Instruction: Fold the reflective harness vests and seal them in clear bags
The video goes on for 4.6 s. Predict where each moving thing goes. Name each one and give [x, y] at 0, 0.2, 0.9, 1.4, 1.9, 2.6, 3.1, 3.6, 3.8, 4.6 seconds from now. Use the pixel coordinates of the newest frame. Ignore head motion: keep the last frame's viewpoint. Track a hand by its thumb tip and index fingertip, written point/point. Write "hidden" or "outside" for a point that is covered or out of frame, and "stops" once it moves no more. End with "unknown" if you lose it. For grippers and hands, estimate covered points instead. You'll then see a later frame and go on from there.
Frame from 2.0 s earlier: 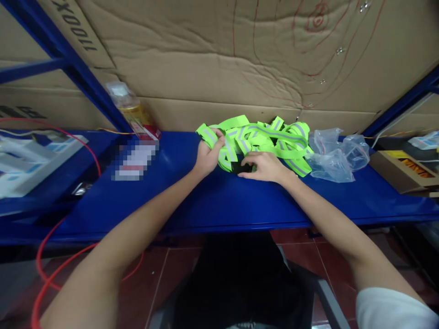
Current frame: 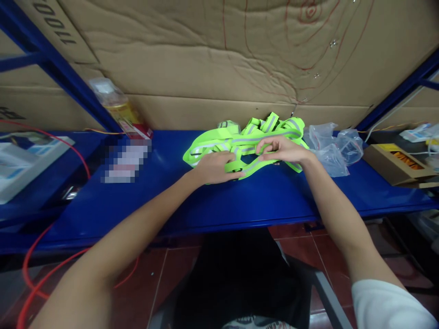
neon green reflective harness vest: [240, 152] [239, 152] [235, 159] [235, 168] [234, 170] [231, 171] [224, 168] [213, 180] [211, 181] [215, 185]
left hand: [244, 176]/[227, 167] [246, 185]/[234, 171] [255, 193]/[252, 169] [235, 160]/[230, 162] [235, 191]/[224, 170] [221, 191]/[219, 184] [217, 153]/[212, 140] [174, 110]/[168, 123] [183, 117]/[178, 136] [204, 138]/[189, 120]
right hand: [258, 162]/[257, 156] [262, 152]/[260, 151] [247, 175]/[239, 161] [237, 190]/[231, 179] [226, 199]/[225, 175] [235, 200]/[231, 177] [241, 193]/[239, 193] [245, 217]/[240, 211] [246, 218]/[241, 211] [246, 223]/[235, 209]

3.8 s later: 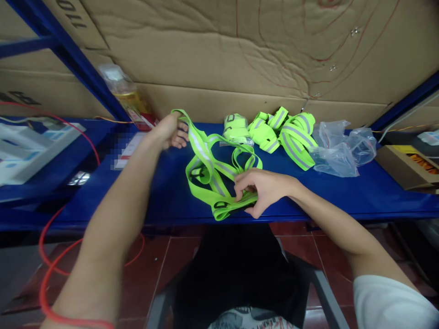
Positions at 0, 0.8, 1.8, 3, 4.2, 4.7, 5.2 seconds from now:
neon green reflective harness vest: [216, 174] [220, 178] [224, 168] [231, 154] [249, 185] [231, 247] [221, 288]
left hand: [190, 108]/[185, 127] [210, 130]/[196, 112] [189, 101]/[182, 93] [209, 135]/[193, 131] [196, 219]/[234, 208] [197, 243]/[225, 233] [233, 227]/[257, 210]
right hand: [249, 213]/[244, 205] [249, 218]/[238, 203] [269, 135]/[269, 115] [263, 97]/[274, 95] [246, 231]/[242, 223] [253, 282]/[223, 271] [223, 260]/[214, 260]

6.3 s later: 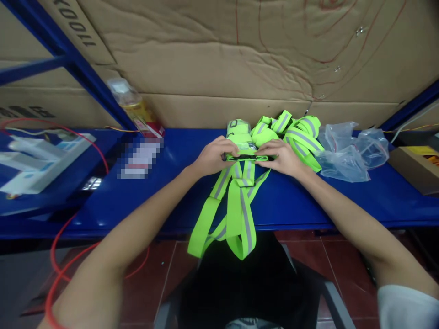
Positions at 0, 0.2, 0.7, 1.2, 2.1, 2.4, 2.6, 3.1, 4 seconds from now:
neon green reflective harness vest: [237, 192] [236, 193] [235, 192] [234, 190] [233, 189] [233, 185] [239, 178] [243, 176] [248, 172]
left hand: [235, 160]/[235, 159] [231, 165]/[230, 159] [233, 168]/[227, 151] [236, 166]/[234, 153] [234, 168]/[230, 154] [234, 169]/[231, 156] [236, 169]/[234, 155] [238, 163]/[236, 155] [241, 173]/[240, 156]
right hand: [253, 163]/[252, 158] [257, 153]/[254, 155] [251, 169]/[255, 160] [256, 165]/[249, 149] [249, 172]/[251, 162] [250, 169]/[257, 157] [253, 165]/[256, 156] [249, 175]/[253, 166] [253, 168]/[253, 153]

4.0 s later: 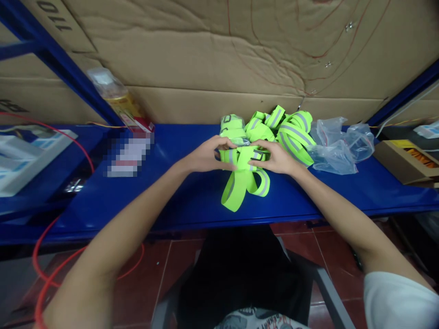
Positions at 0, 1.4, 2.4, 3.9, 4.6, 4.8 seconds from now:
left hand: [237, 169]/[235, 151] [232, 161]/[239, 153] [238, 172]/[236, 164] [237, 173]/[240, 156] [238, 172]/[231, 160] [239, 174]/[232, 159]
right hand: [249, 163]/[248, 149] [249, 161]/[256, 143] [252, 169]/[245, 152] [247, 176]/[242, 154] [241, 174]/[235, 155] [242, 173]/[236, 157]

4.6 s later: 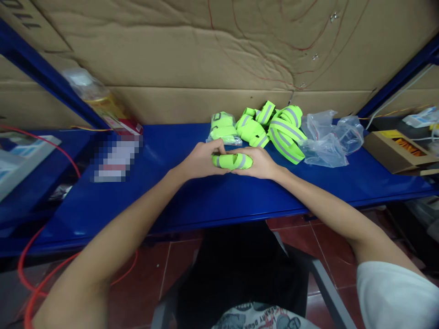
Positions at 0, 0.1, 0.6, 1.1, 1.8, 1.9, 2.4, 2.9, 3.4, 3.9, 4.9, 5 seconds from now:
neon green reflective harness vest: [232, 162] [231, 161] [318, 91] [313, 113] [321, 88] [306, 88] [252, 130] [246, 138] [242, 151] [244, 154] [243, 141] [242, 139]
clear plastic bag: [320, 126] [320, 126] [320, 126] [331, 138] [373, 77] [353, 75] [228, 137] [211, 115] [200, 126] [199, 129] [203, 113] [209, 122]
left hand: [229, 170]/[222, 158] [230, 172]/[222, 157] [230, 151]/[229, 150] [230, 154]/[232, 150] [230, 153]/[231, 149] [229, 151]/[230, 144] [219, 140]/[225, 133] [210, 139]/[215, 132] [222, 150]/[220, 145] [218, 146]/[219, 145] [222, 144]/[227, 139] [223, 146]/[228, 131]
right hand: [233, 173]/[226, 153] [233, 171]/[227, 156] [303, 100]/[314, 96] [307, 122]/[317, 116] [305, 105]/[324, 99] [291, 106]/[309, 96] [247, 139]/[247, 121] [242, 146]/[246, 131] [241, 159]/[239, 145] [242, 162]/[240, 148] [235, 149]/[241, 134] [235, 148]/[242, 132]

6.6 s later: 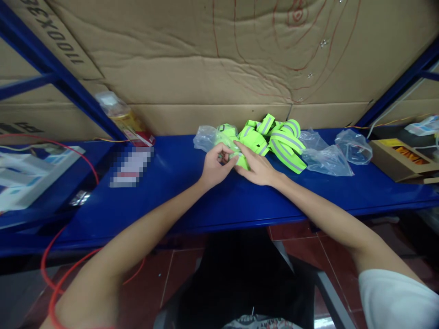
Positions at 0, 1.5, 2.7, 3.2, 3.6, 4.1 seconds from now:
clear plastic bag: [213, 141] [218, 139] [217, 139] [221, 139] stops
left hand: [238, 156]/[232, 156] [237, 159]/[243, 149] [233, 164]/[244, 153] [238, 173]/[245, 154] [237, 165]/[240, 155] [242, 170]/[242, 151]
right hand: [235, 166]/[233, 141] [237, 154]/[235, 148] [239, 155]/[236, 146] [238, 154]/[240, 149] [237, 162]/[236, 147] [235, 160]/[241, 149]

